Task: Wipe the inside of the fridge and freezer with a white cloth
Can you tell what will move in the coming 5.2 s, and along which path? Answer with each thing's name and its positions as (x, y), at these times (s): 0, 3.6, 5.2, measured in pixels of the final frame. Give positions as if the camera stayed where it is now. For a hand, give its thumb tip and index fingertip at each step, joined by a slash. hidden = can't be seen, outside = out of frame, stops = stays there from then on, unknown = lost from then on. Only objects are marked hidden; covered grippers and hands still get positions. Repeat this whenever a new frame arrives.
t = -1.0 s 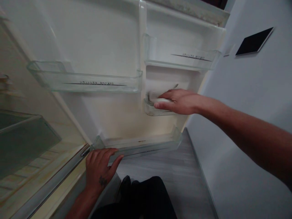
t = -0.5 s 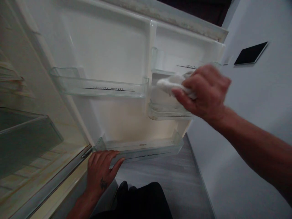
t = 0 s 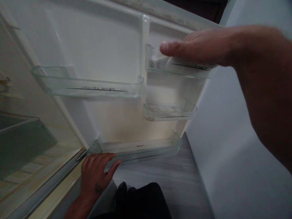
white cloth: (165, 61) hidden (42, 111)

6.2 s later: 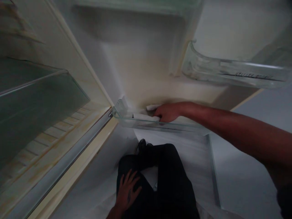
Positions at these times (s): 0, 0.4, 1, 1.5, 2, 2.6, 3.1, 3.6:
white cloth: (148, 115) (176, 115) (139, 113) (163, 115) (128, 110) (174, 114) (153, 111) (186, 118)
left hand: (138, 186)/(140, 178) (139, 185)/(140, 178) (135, 173)/(127, 163) stops
right hand: (159, 124)/(155, 126) (178, 119)/(177, 116) (142, 120)/(142, 120) (161, 120)/(162, 114) (127, 116)/(127, 116) (174, 118)/(176, 118) (154, 120)/(156, 121) (198, 123)/(194, 125)

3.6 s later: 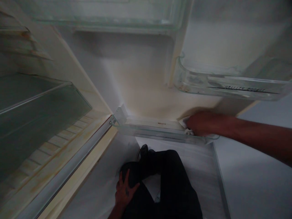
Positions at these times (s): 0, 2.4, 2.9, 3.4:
white cloth: (186, 125) hidden outside hidden
fridge door with clear shelves: (162, 37) (161, 55) (162, 59) (161, 64)
right hand: (198, 131)/(195, 133) (230, 120)/(232, 107) (228, 118)/(232, 108) (223, 117)/(229, 109)

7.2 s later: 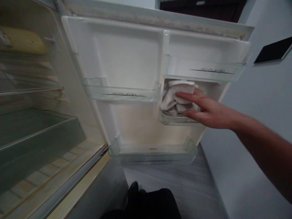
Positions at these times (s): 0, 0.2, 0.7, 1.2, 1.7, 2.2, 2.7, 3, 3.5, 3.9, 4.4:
white cloth: (177, 97) (172, 95) (191, 99) (190, 101) (193, 99) (192, 96) (211, 91) (200, 124) (180, 123) (135, 123) (155, 132)
fridge door with clear shelves: (154, 97) (153, 96) (153, 97) (154, 97) (153, 94) (152, 95) (151, 93) (151, 93) (153, 91) (154, 91) (156, 95)
right hand: (183, 110)/(176, 98) (171, 109)/(169, 108) (189, 108)/(191, 111) (180, 107)/(184, 111) (187, 106)/(189, 112) (186, 103)/(189, 103) (213, 108)/(211, 105) (196, 131)/(191, 131) (185, 130)/(182, 130) (136, 132)/(129, 127) (157, 141)/(151, 140)

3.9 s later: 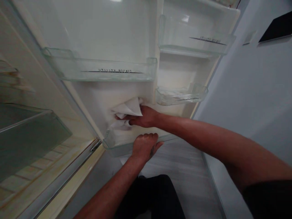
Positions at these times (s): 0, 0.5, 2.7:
white cloth: (127, 112) (150, 120) (127, 146)
left hand: (163, 143)/(154, 141) (163, 147)/(154, 145) (129, 153)/(101, 140)
right hand: (130, 122)/(121, 117) (153, 130)/(146, 129) (118, 140)/(123, 148)

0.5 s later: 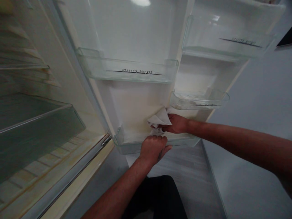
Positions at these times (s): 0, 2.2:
white cloth: (159, 120) (137, 143)
left hand: (171, 147)/(162, 145) (138, 150)/(113, 134)
right hand: (162, 129)/(155, 128) (129, 136)/(132, 144)

